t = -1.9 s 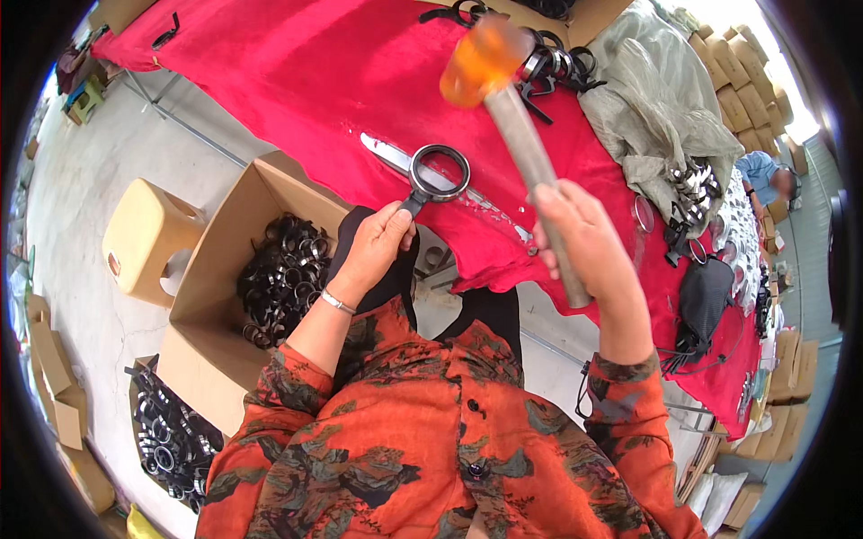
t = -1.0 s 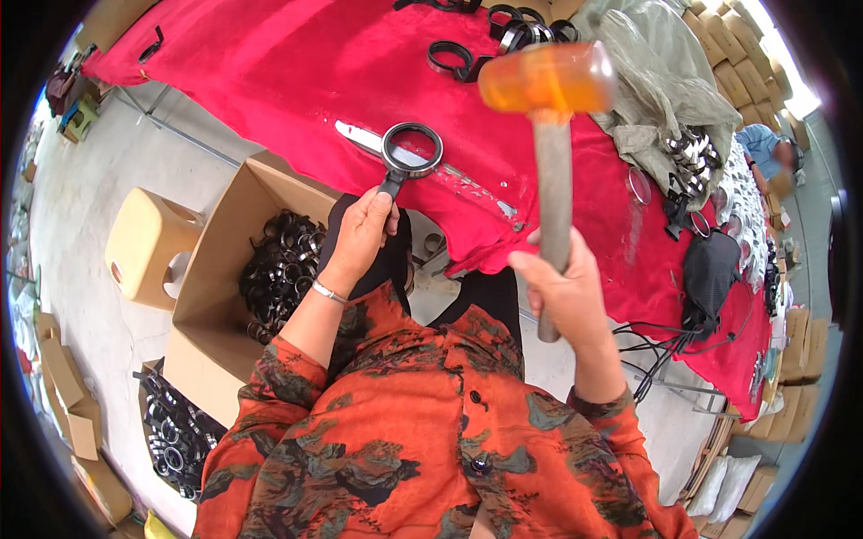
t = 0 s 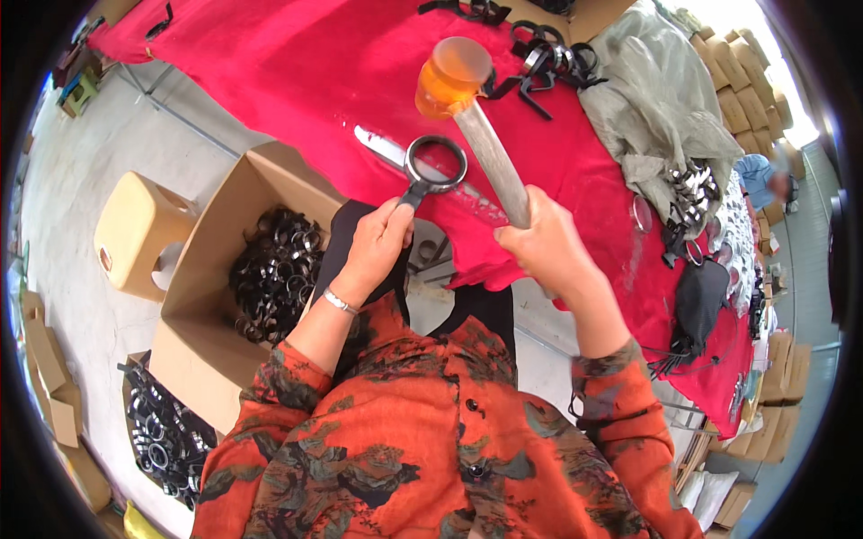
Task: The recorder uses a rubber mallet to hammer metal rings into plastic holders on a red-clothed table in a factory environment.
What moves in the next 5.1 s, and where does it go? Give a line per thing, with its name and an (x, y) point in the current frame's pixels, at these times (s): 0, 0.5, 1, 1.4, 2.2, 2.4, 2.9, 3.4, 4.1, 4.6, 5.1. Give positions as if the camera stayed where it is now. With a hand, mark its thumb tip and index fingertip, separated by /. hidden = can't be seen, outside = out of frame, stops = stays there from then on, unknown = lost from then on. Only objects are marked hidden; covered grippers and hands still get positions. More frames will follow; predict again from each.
orange-headed rubber mallet: (472, 119) (488, 125) (473, 138) (546, 194) (529, 225) (535, 219) (536, 161) (524, 141) (408, 156) (474, 104) (540, 90)
black plastic holder with metal ring: (433, 168) (431, 171) (433, 169) (408, 175) hidden hidden hidden hidden hidden hidden hidden
black plastic holder with metal ring: (494, 86) (494, 86) (494, 86) (494, 86) (558, 89) (551, 152) (432, 158) (421, 155) (424, 147) (422, 147) (436, 147)
left hand: (411, 206)/(408, 230) (406, 208)/(404, 232) (406, 203)/(404, 228) (373, 200)/(378, 227) (487, 76)/(491, 74) (403, 151)/(409, 137) (384, 192)/(393, 205) (393, 182)/(395, 203) (405, 184)/(402, 207) stops
right hand: (506, 227)/(522, 212) (523, 228)/(536, 215) (521, 257)/(540, 229) (538, 302)/(547, 284) (508, 314)/(520, 299) (512, 312)/(524, 299) (514, 297)/(533, 275) (514, 281)/(536, 264) (486, 246)/(502, 222) (520, 200)/(529, 189) (542, 211)/(551, 197)

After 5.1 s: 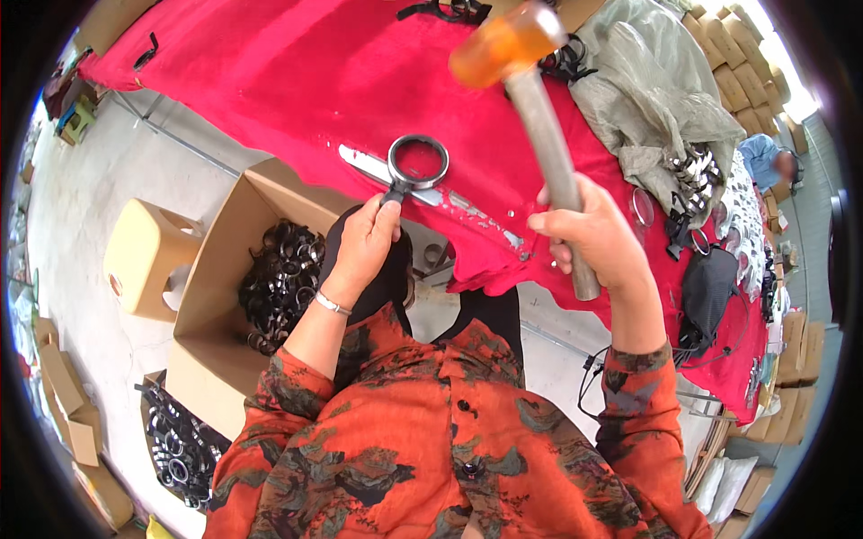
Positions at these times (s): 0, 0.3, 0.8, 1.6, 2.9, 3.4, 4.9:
orange-headed rubber mallet: (526, 92) (524, 135) (560, 130) (476, 157) (523, 194) (529, 205) (547, 121)
black plastic holder with metal ring: (415, 166) (412, 164) (403, 161) (406, 161) (315, 212) hidden hidden
black plastic holder with metal ring: (522, 69) (522, 69) (522, 69) (522, 69) (522, 69) (518, 67) (398, 158)
left hand: (396, 202)/(393, 221) (389, 204)/(392, 224) (383, 197)/(387, 220) (394, 196)/(395, 219) (293, 242)/(302, 250) (500, 85)/(473, 104) (375, 195)/(381, 205)
right hand: (535, 220)/(546, 203) (524, 247)/(537, 231) (535, 273)/(549, 252) (495, 290)/(516, 264) (576, 267)/(594, 250) (574, 257)/(601, 247) (553, 220)/(546, 231)

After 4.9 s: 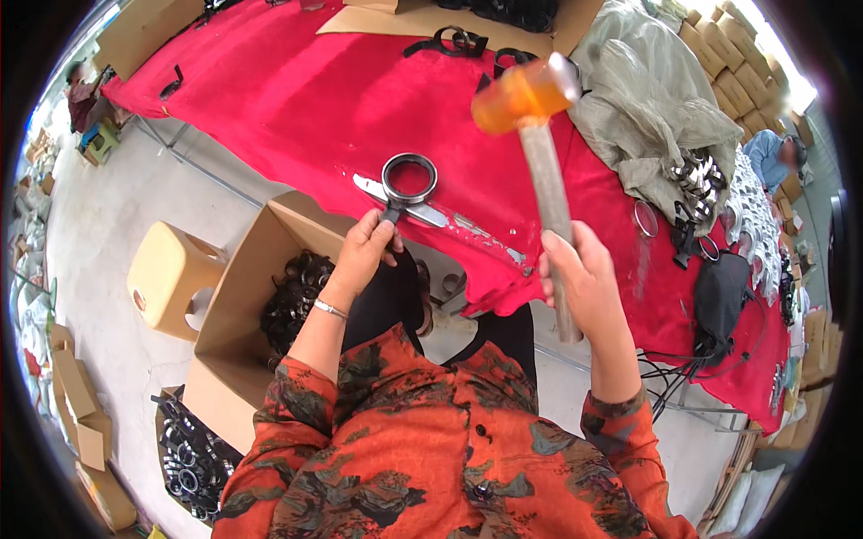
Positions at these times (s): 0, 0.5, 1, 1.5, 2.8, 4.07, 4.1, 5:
orange-headed rubber mallet: (538, 140) (509, 183) (429, 113) (492, 91) (424, 208) (555, 218) (552, 219) (537, 201)
black plastic holder with metal ring: hidden hidden (486, 113) (486, 113) (486, 113) (512, 106) (509, 100) (425, 192)
left hand: (389, 219)/(395, 228) (390, 218)/(395, 230) (398, 228)/(400, 246) (397, 227)/(401, 244) (403, 224)/(406, 242) (480, 117)/(484, 91) (473, 114)/(476, 88) (405, 225)/(406, 238)
right hand: (548, 232)/(545, 244) (519, 285)/(532, 277) (474, 217)/(505, 210) (517, 191)/(535, 207) (476, 288)/(504, 274) (595, 274)/(616, 265) (594, 274)/(616, 265) (536, 290)/(548, 291)

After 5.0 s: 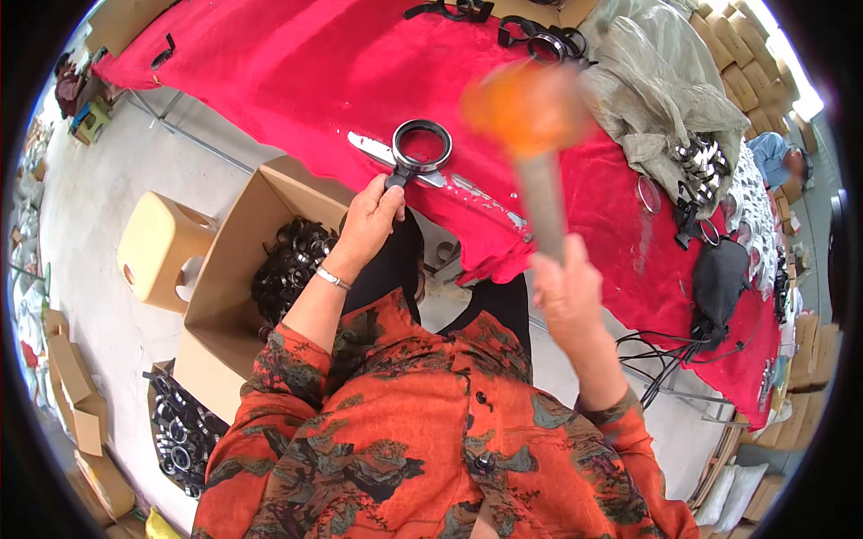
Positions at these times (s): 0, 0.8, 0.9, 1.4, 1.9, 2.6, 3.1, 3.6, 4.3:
orange-headed rubber mallet: (537, 164) (440, 55) (468, 73) (491, 121) (521, 149) (441, 180) (426, 118) (568, 178) (552, 212)
black plastic holder with metal ring: (419, 150) (410, 149) (411, 149) (415, 145) (417, 148) (417, 151) (409, 149) (306, 219) hidden
left hand: (397, 187)/(398, 200) (404, 187)/(400, 204) (406, 187)/(401, 203) (408, 188)/(405, 203) (402, 186)/(400, 200) (411, 183)/(402, 200) (410, 186)/(402, 202) (278, 242)/(274, 238) (422, 10)/outside
right hand: (534, 257)/(546, 258) (486, 175)/(511, 182) (481, 177)/(510, 184) (505, 181)/(507, 210) (541, 216)/(530, 242) (491, 248)/(517, 245) (469, 189)/(496, 198) (608, 238)/(629, 228) (596, 258)/(618, 241)

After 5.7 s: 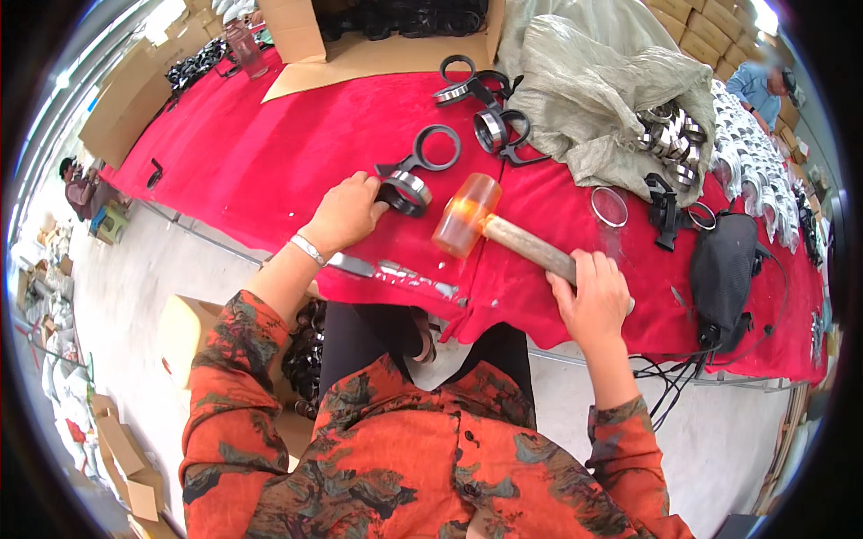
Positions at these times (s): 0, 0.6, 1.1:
orange-headed rubber mallet: (496, 229) (433, 271) (438, 233)
black plastic holder with metal ring: (402, 194) (342, 253) (358, 255)
left hand: (381, 206)/(372, 191) (352, 287)/(333, 265) (357, 283)/(366, 292)
right hand: (557, 276)/(577, 257) (459, 354)/(462, 352) (468, 354)/(479, 334)

